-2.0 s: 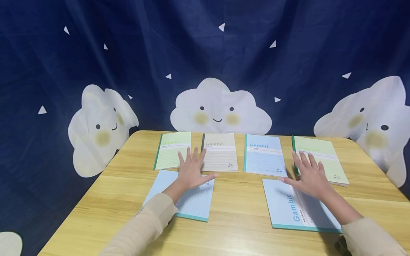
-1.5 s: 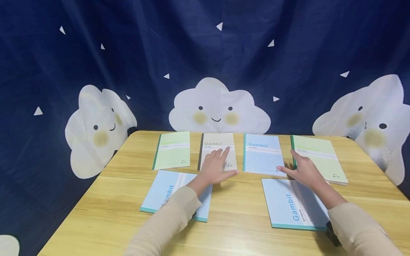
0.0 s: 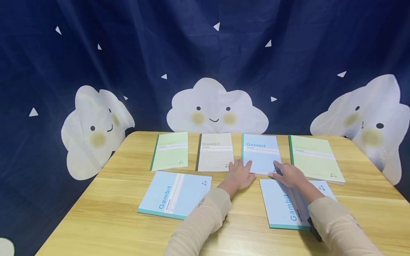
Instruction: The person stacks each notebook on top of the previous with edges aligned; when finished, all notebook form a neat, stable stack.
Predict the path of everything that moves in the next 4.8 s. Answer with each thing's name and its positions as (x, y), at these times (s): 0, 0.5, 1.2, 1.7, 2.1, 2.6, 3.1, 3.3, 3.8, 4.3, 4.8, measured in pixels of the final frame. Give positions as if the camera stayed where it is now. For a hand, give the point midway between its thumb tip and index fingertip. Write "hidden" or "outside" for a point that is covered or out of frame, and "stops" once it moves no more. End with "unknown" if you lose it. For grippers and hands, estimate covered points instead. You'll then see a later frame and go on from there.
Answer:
light blue notebook with blue spine: (261, 154) (262, 153) (261, 153) (258, 150) (251, 150) (234, 152) (221, 152) (218, 151) stops
left hand: (254, 168) (253, 164) (247, 158) (243, 155) (233, 157) (215, 162) (203, 161) (201, 159) (201, 160) (200, 162) (200, 163)
right hand: (272, 169) (272, 170) (277, 165) (276, 162) (267, 161) (249, 163) (235, 160) (232, 159) (228, 161) stops

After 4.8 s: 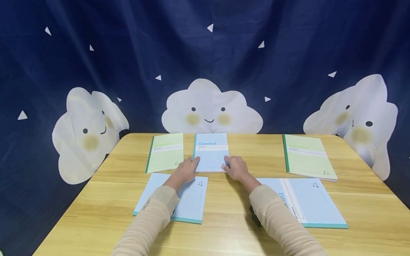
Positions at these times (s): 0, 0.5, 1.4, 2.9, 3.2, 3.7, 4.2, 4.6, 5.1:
light blue notebook with teal spine: (302, 202) (302, 202) (298, 201) (288, 205) (284, 201) (280, 195) (278, 191) (273, 183) (263, 167)
left hand: (196, 164) (205, 157) (257, 212) (250, 197) (250, 187) (249, 179) (255, 192) (251, 193) (244, 184)
right hand: (222, 162) (239, 155) (280, 176) (295, 191) (291, 191) (290, 187) (288, 182) (286, 175) (277, 163)

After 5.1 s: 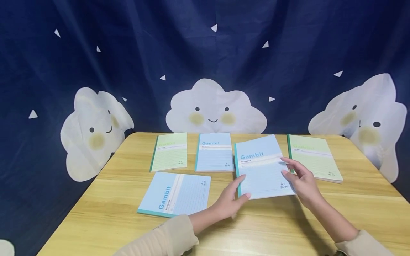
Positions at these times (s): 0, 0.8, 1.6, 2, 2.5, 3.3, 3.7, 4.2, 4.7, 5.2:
light blue notebook with teal spine: (263, 166) (232, 153) (216, 148) stops
left hand: (247, 184) (216, 162) (202, 155) (200, 157) (201, 157) (201, 160) (201, 160) (194, 167) (184, 196) (183, 202)
right hand: (280, 164) (249, 164) (231, 156) (228, 159) (229, 159) (228, 161) (228, 162) (218, 164) (202, 177) (197, 181)

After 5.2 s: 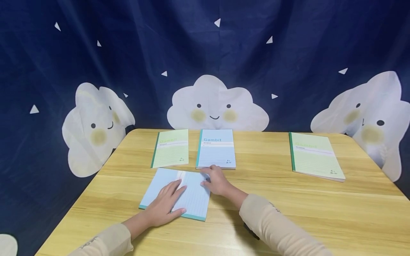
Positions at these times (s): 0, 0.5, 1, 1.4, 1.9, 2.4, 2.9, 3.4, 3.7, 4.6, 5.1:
light blue notebook with teal spine: (178, 193) (180, 196) (183, 199) (188, 194) (201, 170) (210, 155) (214, 152) (216, 147) stops
left hand: (184, 199) (185, 203) (187, 204) (188, 199) (193, 191) (195, 176) (196, 165) (199, 155) (198, 155) (201, 159) (201, 160)
right hand: (199, 178) (199, 184) (202, 185) (205, 180) (219, 167) (226, 159) (229, 159) (230, 155) (228, 153) (228, 159) (228, 161)

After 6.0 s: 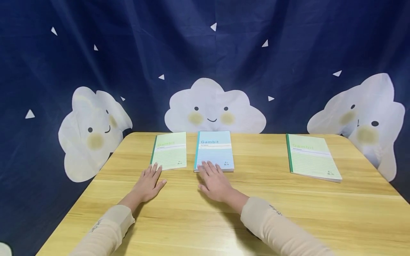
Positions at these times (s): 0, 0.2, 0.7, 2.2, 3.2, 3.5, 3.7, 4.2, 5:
light green notebook with green spine: (169, 151) (169, 151) (170, 159) (173, 172) (173, 171) (172, 165) (174, 162) (193, 150) (213, 144)
left hand: (161, 174) (162, 176) (162, 188) (156, 181) (154, 185) (152, 175) (153, 174) (173, 166) (195, 156)
right hand: (197, 176) (190, 179) (177, 188) (193, 181) (187, 182) (189, 176) (192, 171) (212, 162) (231, 156)

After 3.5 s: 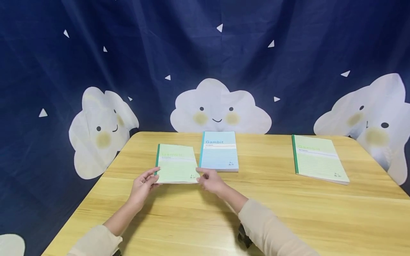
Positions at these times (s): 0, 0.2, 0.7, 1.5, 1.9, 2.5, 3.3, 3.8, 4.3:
light green notebook with green spine: (177, 164) (179, 161) (198, 149) (218, 144) (220, 147) stops
left hand: (157, 174) (159, 172) (179, 165) (200, 155) (203, 156) (202, 158) (205, 157) (229, 160) (253, 167)
right hand: (194, 175) (197, 170) (217, 162) (235, 156) (236, 158) (233, 160) (239, 166) (270, 161) (303, 172)

